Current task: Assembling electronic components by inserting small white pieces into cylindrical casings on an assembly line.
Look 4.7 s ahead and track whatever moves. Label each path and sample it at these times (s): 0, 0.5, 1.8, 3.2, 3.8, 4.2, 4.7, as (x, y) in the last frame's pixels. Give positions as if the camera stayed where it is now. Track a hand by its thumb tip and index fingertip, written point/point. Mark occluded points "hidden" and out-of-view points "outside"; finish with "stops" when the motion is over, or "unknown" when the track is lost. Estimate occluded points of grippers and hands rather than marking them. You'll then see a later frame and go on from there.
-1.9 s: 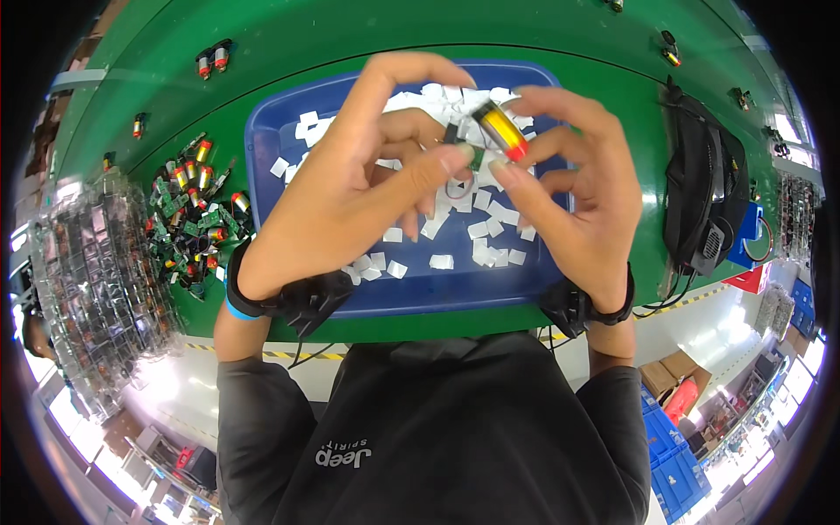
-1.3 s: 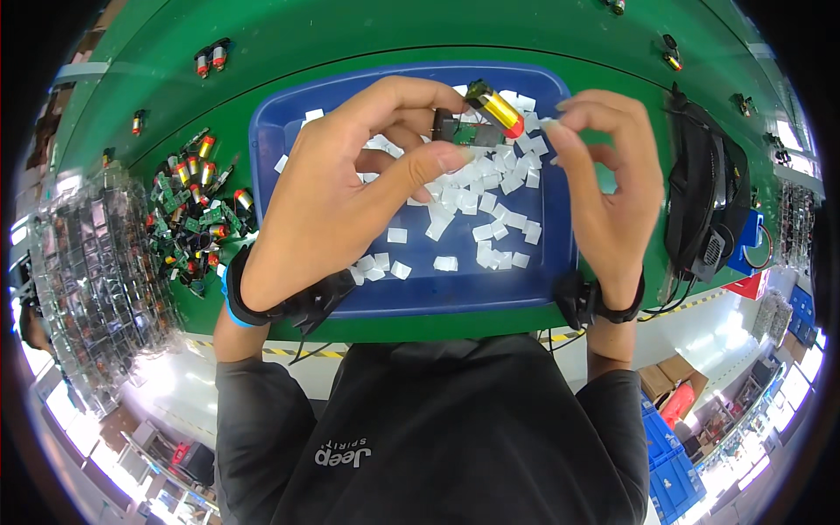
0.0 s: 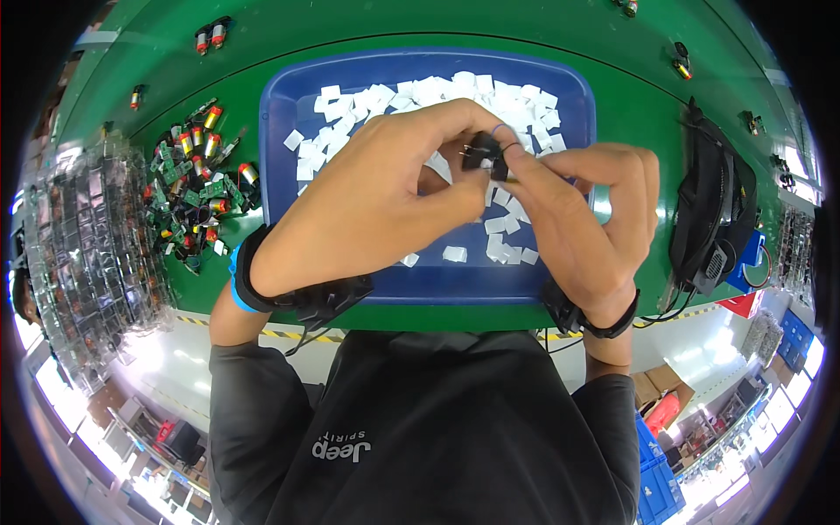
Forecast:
battery and circuit board assembly: (491, 155) (528, 141) outside (301, 17) (300, 16) (290, 6) (258, 9)
left hand: (471, 187)/(509, 151) (503, 173)/(523, 134) outside (296, 30)/(288, 8) (296, 31)/(290, 16) (280, 10)/outside outside
right hand: (525, 184)/(520, 154) (547, 190)/(572, 163) (474, 291)/(482, 297) (488, 506)/(530, 482) (590, 362)/(625, 333) (508, 238)/(575, 229) (488, 498)/(536, 455)

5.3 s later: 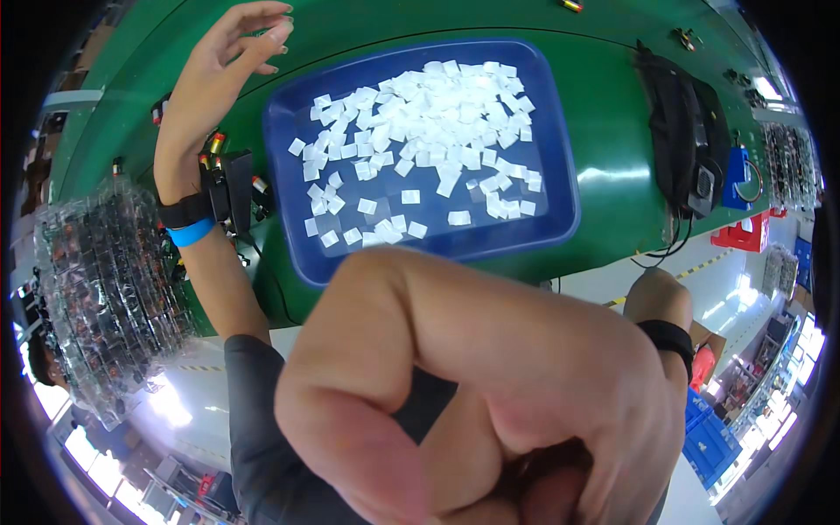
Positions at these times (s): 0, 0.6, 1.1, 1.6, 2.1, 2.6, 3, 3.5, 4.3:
battery and circuit board assembly: hidden hidden outside outside (496, 7) (403, 9) (384, 16) (415, 21) (402, 15)
left hand: (271, 32)/(281, 11) (259, 33)/(270, 9) (360, 22)/(358, 10) outside (449, 25)/(453, 10) (376, 63)/(376, 51) (356, 64)/(355, 45) (372, 69)/(374, 51) (365, 78)/(403, 53)
right hand: (586, 239)/(470, 163) (651, 198)/(616, 184) (618, 136)/(619, 100) (585, 105)/(585, 67) (530, 39)/(519, 27) (528, 158)/(517, 142) (557, 269)/(554, 258) (528, 260)/(525, 246) (455, 49)/(433, 34)

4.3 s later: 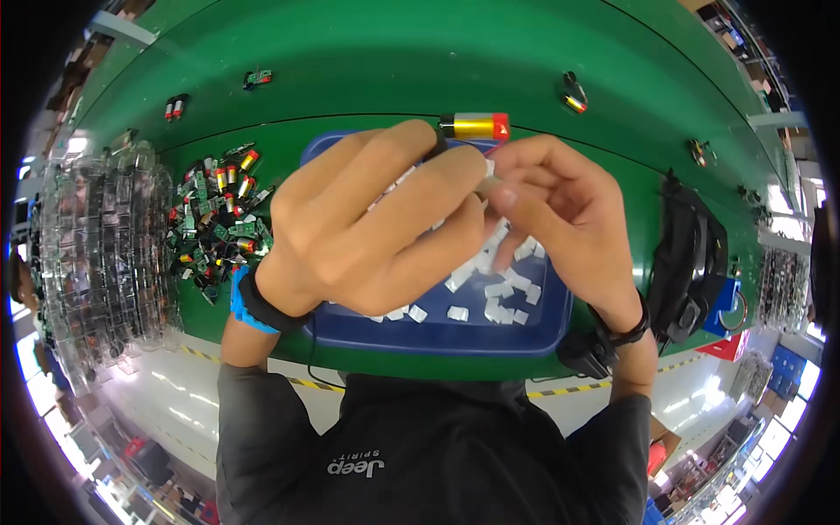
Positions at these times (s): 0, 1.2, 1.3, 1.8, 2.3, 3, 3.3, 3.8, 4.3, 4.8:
battery and circuit board assembly: (472, 142) (482, 140) (473, 127) (486, 142) (464, 162) (453, 158) (459, 159) (470, 109) (496, 116) (494, 124)
left hand: (417, 189)/(462, 188) (461, 177)/(465, 144) (459, 170)/(462, 135) (458, 182)/(467, 151) (463, 178)/(483, 155) (455, 196)/(477, 145) (477, 213)/(479, 151) (468, 179)/(464, 115) (466, 190)/(464, 124) (458, 191)/(459, 128)
right hand: (508, 193)/(492, 164) (502, 169)/(506, 155) (516, 169)/(517, 155) (514, 170)/(518, 127) (503, 192)/(505, 181) (505, 196)/(512, 172) (502, 201)/(504, 175) (504, 210)/(520, 166) (500, 177)/(495, 149) (494, 167)/(479, 160)

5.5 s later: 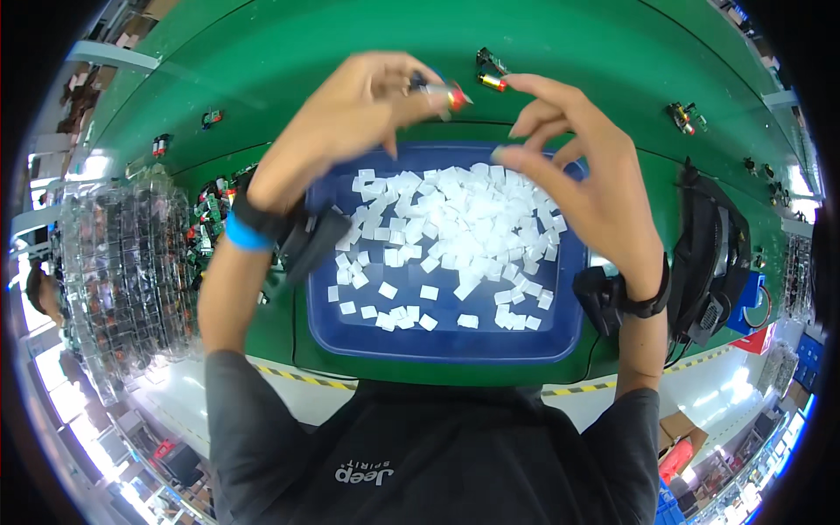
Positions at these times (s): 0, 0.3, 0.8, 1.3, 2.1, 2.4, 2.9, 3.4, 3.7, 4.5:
battery and circuit board assembly: (440, 93) (242, 102) stops
battery and circuit board assembly: (492, 71) (492, 71) (499, 123) (460, 162) (475, 162) (476, 175) (451, 208) (472, 192) (470, 140) (466, 177)
left hand: (450, 101)/(443, 98) (454, 40)/(433, 24) (485, 124)/(489, 88) (449, 193)/(458, 150) (455, 193)/(456, 162) (443, 184)/(449, 165) (429, 167)/(464, 170) (461, 223)/(480, 167) (457, 178)/(462, 116) (460, 211)/(456, 146)
right hand: (518, 152)/(505, 117) (591, 114)/(555, 93) (542, 133)/(539, 109) (501, 198)/(504, 176) (516, 158)/(514, 127) (495, 193)/(497, 155) (481, 221)/(481, 206) (500, 203)/(499, 184) (516, 204)/(539, 154) (490, 191)/(487, 182)

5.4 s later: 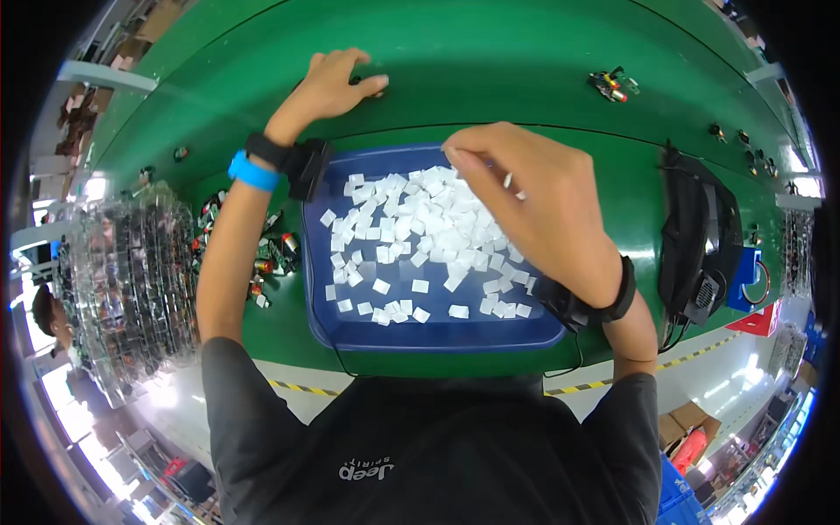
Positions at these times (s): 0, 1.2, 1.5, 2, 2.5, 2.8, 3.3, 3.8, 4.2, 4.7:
battery and circuit board assembly: (373, 88) (293, 92) stops
battery and circuit board assembly: (606, 87) (606, 87) (606, 87) (606, 87) (606, 87) (606, 87) (606, 87) (570, 84) (468, 136) (466, 181)
left hand: (386, 74)/(378, 59) (79, 356)/(130, 305) (139, 400)/(175, 345) (116, 370)/(162, 314) (177, 348)/(199, 320) (226, 397)/(240, 344) (314, 266)/(286, 275) (390, 184)/(360, 204) (403, 134)/(412, 143) (451, 207)/(464, 192)

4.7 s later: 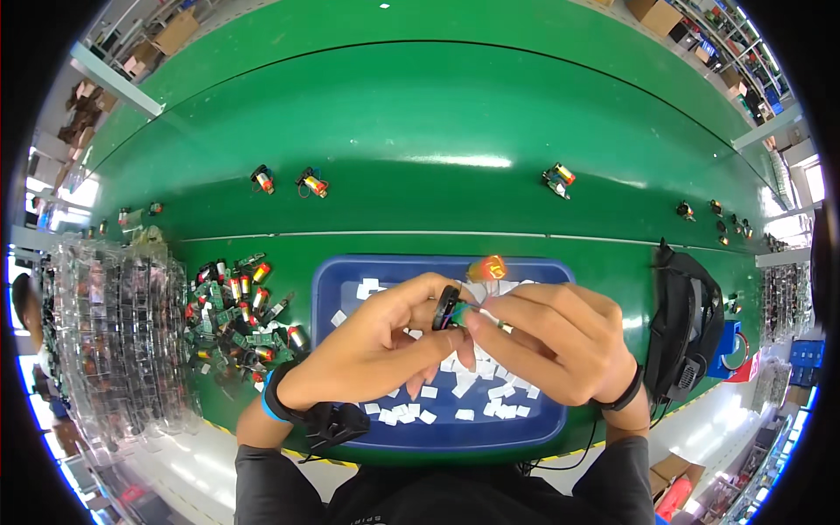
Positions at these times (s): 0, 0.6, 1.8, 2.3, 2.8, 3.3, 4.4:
battery and circuit board assembly: (470, 299) (468, 285) (461, 340) (471, 321) (472, 315) (494, 329) (332, 193)
battery and circuit board assembly: (558, 181) (558, 181) (558, 181) (558, 181) (558, 181) (558, 181) (485, 227)
left hand: (461, 336)/(471, 316) (454, 325)/(462, 294) (437, 303)/(463, 305) (464, 353)/(479, 302) (468, 333)/(474, 272) (481, 346)/(502, 297) (478, 264)/(461, 251)
right hand: (504, 332)/(479, 316) (508, 321)/(510, 309) (487, 352)/(485, 349) (511, 353)/(507, 322) (498, 363)/(530, 326) (504, 348)/(512, 329) (514, 211)/(524, 209)

